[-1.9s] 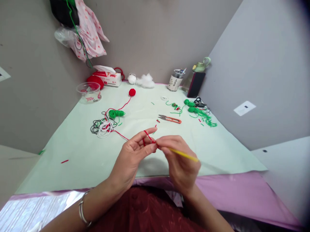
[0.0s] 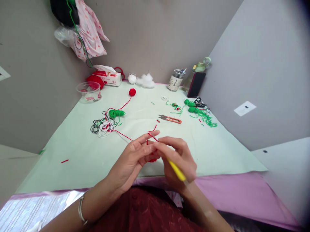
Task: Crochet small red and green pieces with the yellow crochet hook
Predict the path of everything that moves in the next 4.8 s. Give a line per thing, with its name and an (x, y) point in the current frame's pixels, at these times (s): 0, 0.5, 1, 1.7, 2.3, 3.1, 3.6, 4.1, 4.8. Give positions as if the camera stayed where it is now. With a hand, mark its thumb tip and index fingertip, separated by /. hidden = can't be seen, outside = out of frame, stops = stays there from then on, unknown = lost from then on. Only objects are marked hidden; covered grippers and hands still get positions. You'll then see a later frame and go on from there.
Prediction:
yellow crochet hook: (176, 169) (185, 155) (175, 163) (186, 140) (187, 143) (193, 143) (194, 145) (191, 144) (186, 152)
small red crochet piece: (153, 155) (157, 147) (155, 150) (155, 142) (157, 147) (154, 145) (155, 147) (155, 148) (160, 148)
left hand: (158, 141)/(159, 130) (160, 141)/(159, 129) (158, 140)/(157, 127) (159, 143)/(156, 130) (163, 143)/(162, 131) (159, 142)/(158, 132) (160, 143)/(157, 128) (160, 145)/(152, 122) (164, 145)/(152, 124)
right hand: (163, 150)/(154, 145) (162, 146)/(154, 143) (160, 146)/(153, 141) (174, 137)/(166, 137) (171, 140)/(165, 140) (179, 141)/(172, 141) (178, 142)/(171, 141) (177, 141)/(170, 142) (164, 145)/(159, 143)

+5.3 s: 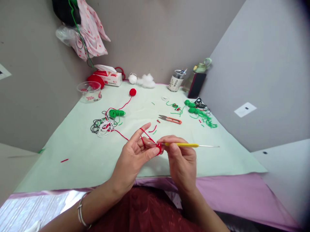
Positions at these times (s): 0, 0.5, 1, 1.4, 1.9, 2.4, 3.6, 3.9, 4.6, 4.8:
yellow crochet hook: (182, 145) (191, 145) (192, 147) (193, 147) (191, 147) (190, 143) (195, 156) (194, 151) stops
small red crochet piece: (159, 149) (154, 147) (153, 145) (153, 145) (155, 147) (155, 148) (158, 148) (155, 146) stops
left hand: (161, 145)/(149, 123) (159, 142)/(155, 132) (158, 141)/(154, 140) (158, 141)/(154, 141) (160, 143)/(156, 143) (158, 143)/(155, 143) (164, 145)/(158, 139) (161, 143)/(156, 141) (160, 143)/(156, 143) (160, 143)/(155, 144)
right hand: (170, 143)/(163, 141) (179, 141)/(172, 142) (180, 144)/(172, 144) (180, 144)/(173, 144) (178, 143)/(172, 143) (180, 140)/(172, 141) (179, 147)/(170, 145) (178, 145)/(171, 143) stops

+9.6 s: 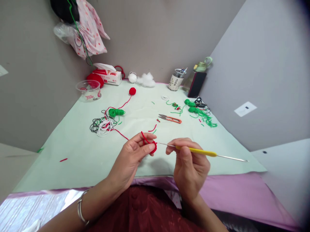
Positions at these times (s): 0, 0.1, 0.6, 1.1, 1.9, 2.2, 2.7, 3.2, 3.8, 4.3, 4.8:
yellow crochet hook: (196, 151) (196, 151) (194, 150) (194, 151) (194, 152) (192, 151) (191, 150) (191, 148) (189, 157) (183, 161) (184, 145)
left hand: (160, 143)/(156, 138) (159, 143)/(156, 140) (158, 143)/(155, 145) (158, 143)/(155, 146) (160, 141)/(155, 143) (164, 144)/(157, 143) (163, 146)/(156, 144) (162, 145)/(155, 145) (161, 146)/(156, 134) (160, 144)/(159, 132) (163, 149)/(157, 129)
right hand: (182, 146)/(176, 144) (182, 146)/(175, 145) (180, 146)/(172, 145) (180, 146)/(172, 147) (178, 147)/(171, 145) (178, 147)/(171, 145) (177, 146)/(168, 145) (179, 144)/(172, 144) (171, 149)/(164, 148) (166, 149)/(160, 145) (169, 142)/(162, 140)

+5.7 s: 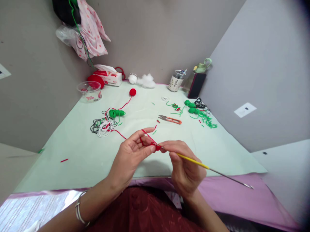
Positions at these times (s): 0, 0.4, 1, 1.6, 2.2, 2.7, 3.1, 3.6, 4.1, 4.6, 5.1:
yellow crochet hook: (191, 159) (193, 161) (186, 163) (175, 175) (186, 147) (188, 146) (185, 143) (181, 148) (167, 141) (158, 107) (156, 117)
small red crochet piece: (156, 147) (157, 147) (154, 146) (155, 152) (154, 148) (154, 148) (158, 150) (158, 149) (145, 139) (139, 109) (142, 113)
left hand: (159, 144)/(154, 129) (159, 144)/(154, 130) (156, 143)/(153, 132) (159, 143)/(159, 133) (156, 145)/(155, 129) (161, 147)/(157, 127) (163, 150)/(161, 131) (160, 145)/(155, 125) (152, 131)/(144, 132) (145, 102)/(138, 107) (147, 104)/(140, 109)
right hand: (170, 152)/(162, 149) (171, 153)/(163, 149) (169, 151)/(159, 149) (161, 155)/(155, 150) (172, 144)/(167, 144) (176, 143)/(169, 143) (175, 140)/(168, 142) (164, 146)/(159, 144) (150, 141)/(150, 124) (144, 117)/(141, 122) (150, 108)/(153, 116)

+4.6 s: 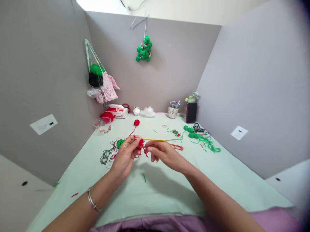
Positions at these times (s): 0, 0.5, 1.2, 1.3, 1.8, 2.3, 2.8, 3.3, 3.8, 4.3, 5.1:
yellow crochet hook: (155, 140) (154, 148) (154, 154) (154, 153) (145, 164) (144, 167) (145, 166) (147, 167) (149, 166) (152, 166) (153, 165)
small red crochet piece: (141, 142) (144, 145) (143, 149) (146, 146) (147, 149) (145, 151) stops
left hand: (145, 138)/(140, 140) (147, 139)/(142, 142) (146, 144)/(143, 147) (147, 141)/(145, 145) (150, 148)/(150, 148) (148, 149)/(150, 147) (144, 146)/(147, 145) (149, 151)/(144, 151) (148, 149)/(145, 151) (149, 150)/(146, 152) (144, 147)/(146, 144)
right hand: (145, 148)/(144, 153) (150, 140)/(153, 146) (152, 140)/(157, 148) (153, 138)/(155, 146) unknown

